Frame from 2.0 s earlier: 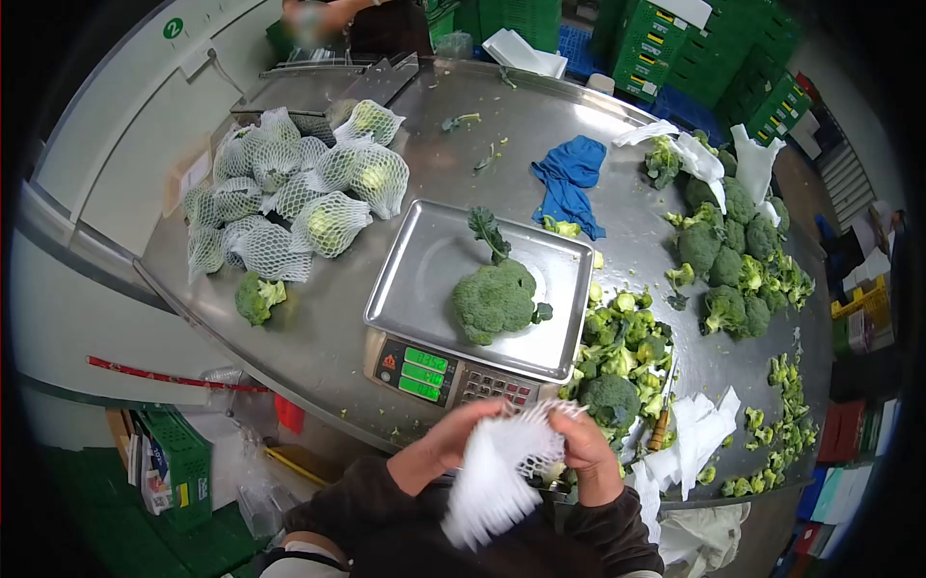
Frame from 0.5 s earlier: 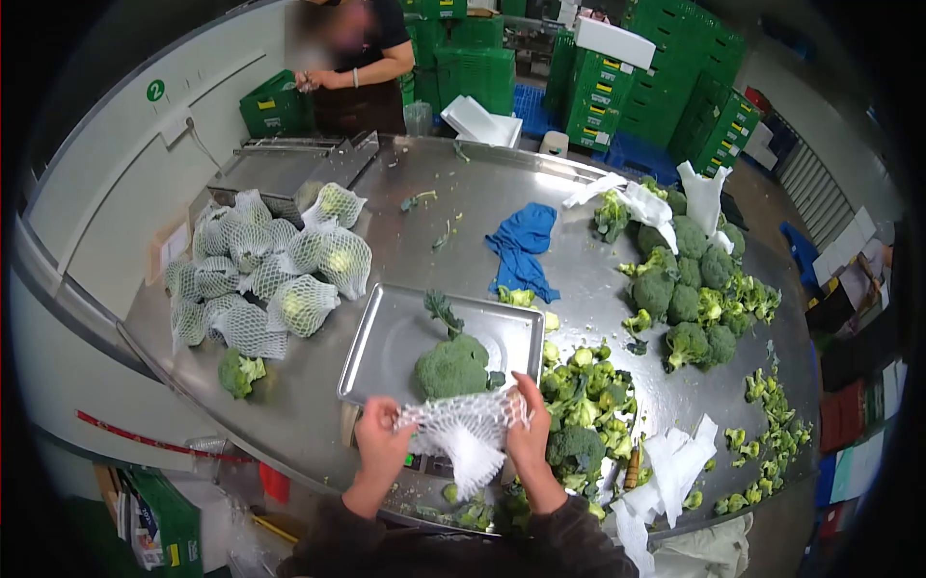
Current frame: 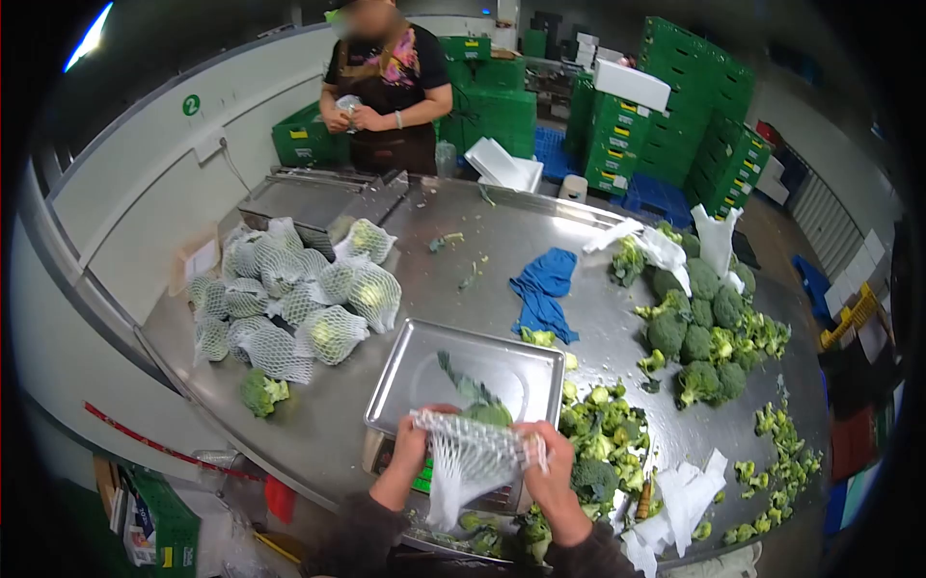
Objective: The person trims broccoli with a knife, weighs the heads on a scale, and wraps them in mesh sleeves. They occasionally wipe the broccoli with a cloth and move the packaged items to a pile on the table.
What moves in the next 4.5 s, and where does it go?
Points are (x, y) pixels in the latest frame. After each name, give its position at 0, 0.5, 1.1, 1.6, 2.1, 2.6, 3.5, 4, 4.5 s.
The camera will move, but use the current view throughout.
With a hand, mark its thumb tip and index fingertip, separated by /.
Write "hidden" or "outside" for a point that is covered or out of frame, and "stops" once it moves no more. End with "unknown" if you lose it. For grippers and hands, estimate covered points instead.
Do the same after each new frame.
broccoli head with long leaf: (485, 420) (484, 504) (467, 504) (466, 472) (542, 457) (365, 384) (309, 294) stops
white foam mesh sleeve: (472, 458) (457, 511) (459, 505) (462, 467) (542, 457) (362, 379) (310, 291) stops
left hand: (431, 415)/(449, 413) (439, 467)/(466, 475) (454, 479)/(480, 478) (425, 439)/(450, 437) (476, 485)/(456, 418) (347, 397)/(336, 365) (293, 344)/(284, 324) (358, 400)/(355, 382) (488, 451)/(494, 423)
right hand: (528, 433)/(516, 432) (524, 478)/(490, 489) (505, 493)/(492, 495) (534, 490)/(521, 462) (585, 472)/(552, 446) (428, 473)/(434, 444) (445, 480)/(440, 471) (625, 502)/(627, 492) (681, 468)/(691, 455)

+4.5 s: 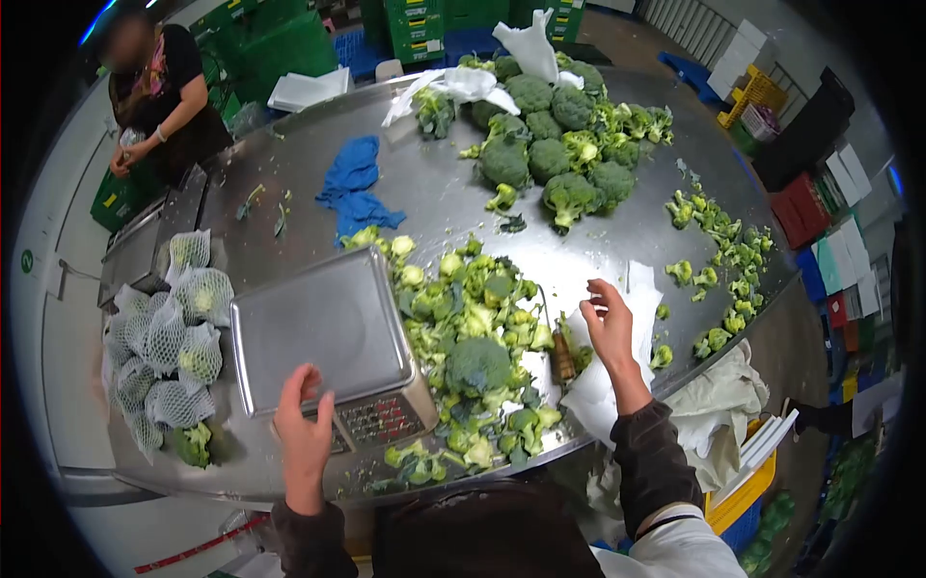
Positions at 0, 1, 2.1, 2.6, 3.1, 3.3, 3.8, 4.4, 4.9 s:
broccoli head with pale stalk: (570, 198) (506, 281) (297, 341) stops
white foam mesh sleeve: (625, 322) (625, 322) (594, 328) (449, 449) (319, 482) (329, 473) (363, 461) (355, 473) (386, 447)
small light-green broccoli piece: hidden hidden hidden hidden hidden hidden (521, 327) (517, 319) (494, 355)
left hand: (324, 398)/(309, 368) (450, 391)/(405, 297) (468, 421)/(436, 363) (447, 426)/(454, 417) (288, 460)/(300, 439) (306, 458)/(319, 434) (379, 450)/(373, 420) (359, 434)/(347, 432) (414, 417)/(402, 394)
right hand: (584, 306)/(589, 287) (541, 326)/(539, 241) (597, 365)/(590, 349) (434, 382)/(430, 362) (453, 408)/(455, 362) (458, 398)/(463, 350) (521, 335)/(533, 316) (521, 327)/(530, 311) (504, 350)/(477, 358)

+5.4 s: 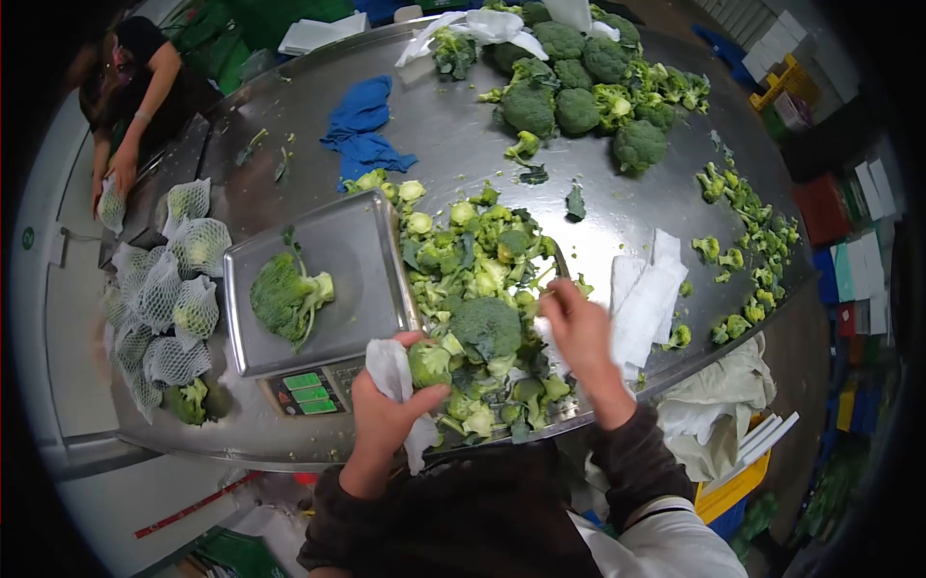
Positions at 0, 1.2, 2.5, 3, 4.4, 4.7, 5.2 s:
broccoli head with pale stalk: (289, 298) (289, 298) (289, 298) (289, 298) (289, 298) (296, 293) (287, 267)
white foam mesh sleeve: (401, 396) (396, 408) (373, 406) (378, 407) (262, 406) (265, 314) (254, 291)
wooden-handled knife: (564, 282) (519, 360) (553, 324) stops
small light-green broccoli piece: (431, 361) (438, 390) hidden hidden hidden hidden hidden
small broccoli floret with stem: hidden hidden (531, 229) (514, 192) (375, 327) (349, 310) (304, 274)
left hand: (448, 391)/(420, 338) (453, 415)/(412, 374) (382, 379)/(373, 356) (397, 385)/(387, 363) (267, 374)/(252, 354) (275, 313)/(252, 280) (272, 252)/(271, 232)
right hand: (542, 304)/(551, 287) (521, 377)/(533, 359) (534, 241)/(535, 223) (522, 203)/(523, 178) (383, 343)/(384, 305) (346, 329)/(358, 294) (308, 294)/(307, 256)

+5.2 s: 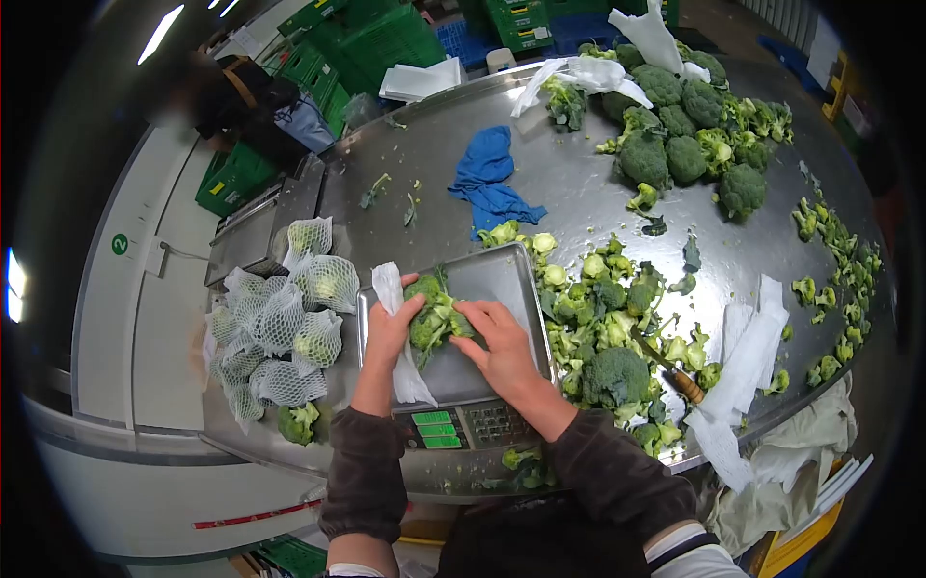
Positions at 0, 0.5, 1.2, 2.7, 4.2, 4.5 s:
broccoli head with pale stalk: (431, 312) (427, 312) (435, 312) (450, 324) (433, 316) (431, 324)
white foam mesh sleeve: (399, 332) (402, 334) (413, 338) (418, 352) (415, 341) (415, 340)
small broccoli floret with stem: (459, 322) (444, 315) (456, 310) (502, 324) hidden hidden
left hand: (421, 298)/(417, 278) (410, 296)/(415, 281) (417, 296)/(418, 283) (431, 315)/(425, 299) (417, 305)/(425, 284) (419, 305)/(425, 285)
right hand: (460, 340)/(463, 306) (448, 333)/(448, 301) (457, 327)/(457, 298) (495, 343)/(508, 325) (437, 319)/(447, 289) (432, 309)/(435, 266)

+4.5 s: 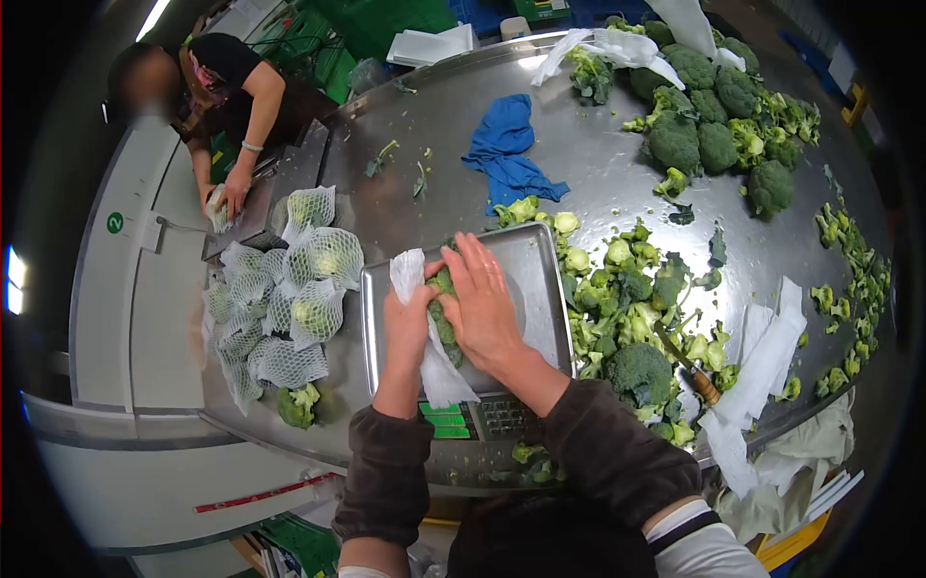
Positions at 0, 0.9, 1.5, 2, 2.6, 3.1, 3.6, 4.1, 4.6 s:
broccoli head with pale stalk: (444, 311) (455, 327) (456, 320) (453, 317) (453, 317) (453, 317) (453, 317) (436, 330) (403, 446)
white foam mesh sleeve: (427, 329) (433, 341) (429, 355) (473, 460) (578, 459) (597, 400) (487, 442) (444, 370) (391, 458)
left hand: (432, 291)/(439, 267) (446, 311)/(439, 293) (436, 311)/(420, 290) (509, 439)/(501, 402) (520, 404)/(544, 378) (483, 435)/(487, 432) (486, 417)/(502, 413) (389, 332)/(413, 330) (368, 398)/(393, 394)
right hand: (448, 297)/(453, 249) (446, 275)/(438, 254) (452, 288)/(454, 252) (498, 423)/(490, 365) (572, 369)/(562, 351) (574, 378)/(553, 375) (507, 390)/(492, 395) (477, 339)/(468, 326) (413, 425)/(406, 422)

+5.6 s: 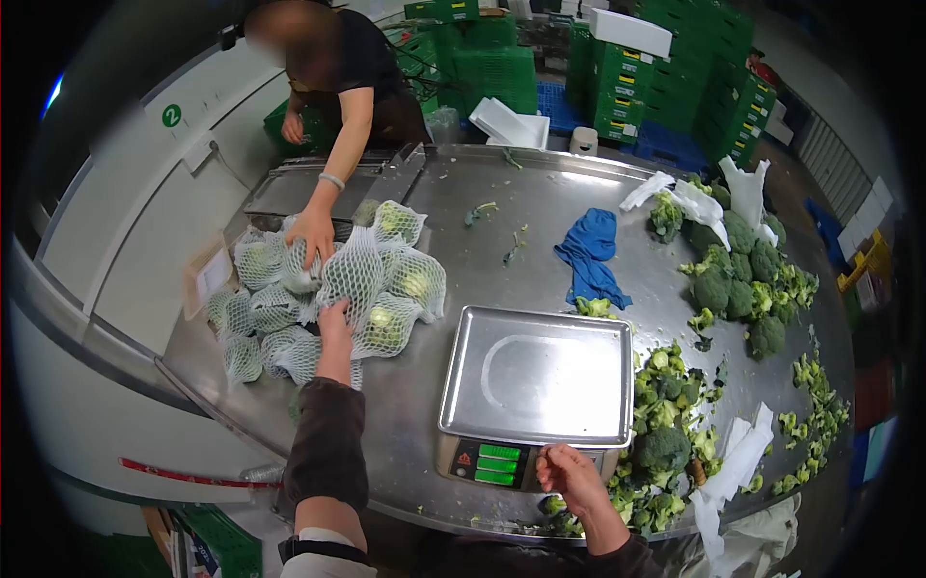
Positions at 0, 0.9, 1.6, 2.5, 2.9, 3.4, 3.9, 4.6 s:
leafy broccoli head: (710, 289) (710, 289) (682, 310) (547, 389) (547, 389) (547, 389) (547, 389) (539, 379)
white foam mesh sleeve: hidden (816, 403) (816, 403) (764, 455) (772, 473) (701, 523) (685, 510) (570, 423)
left hand: (347, 302)/(343, 300) (503, 384)/(483, 348) (687, 378)/(671, 343) (594, 418)/(576, 376) (706, 461)/(706, 446) (649, 450)/(651, 437) (559, 451)/(567, 455) (492, 399)/(500, 395)
right hand: (554, 450)/(541, 456) (727, 348)/(741, 334) (709, 350)/(735, 306) (736, 464)/(751, 463) (709, 475)/(702, 462) (678, 436)/(672, 425) (625, 456)/(602, 460) (583, 395)/(584, 362)

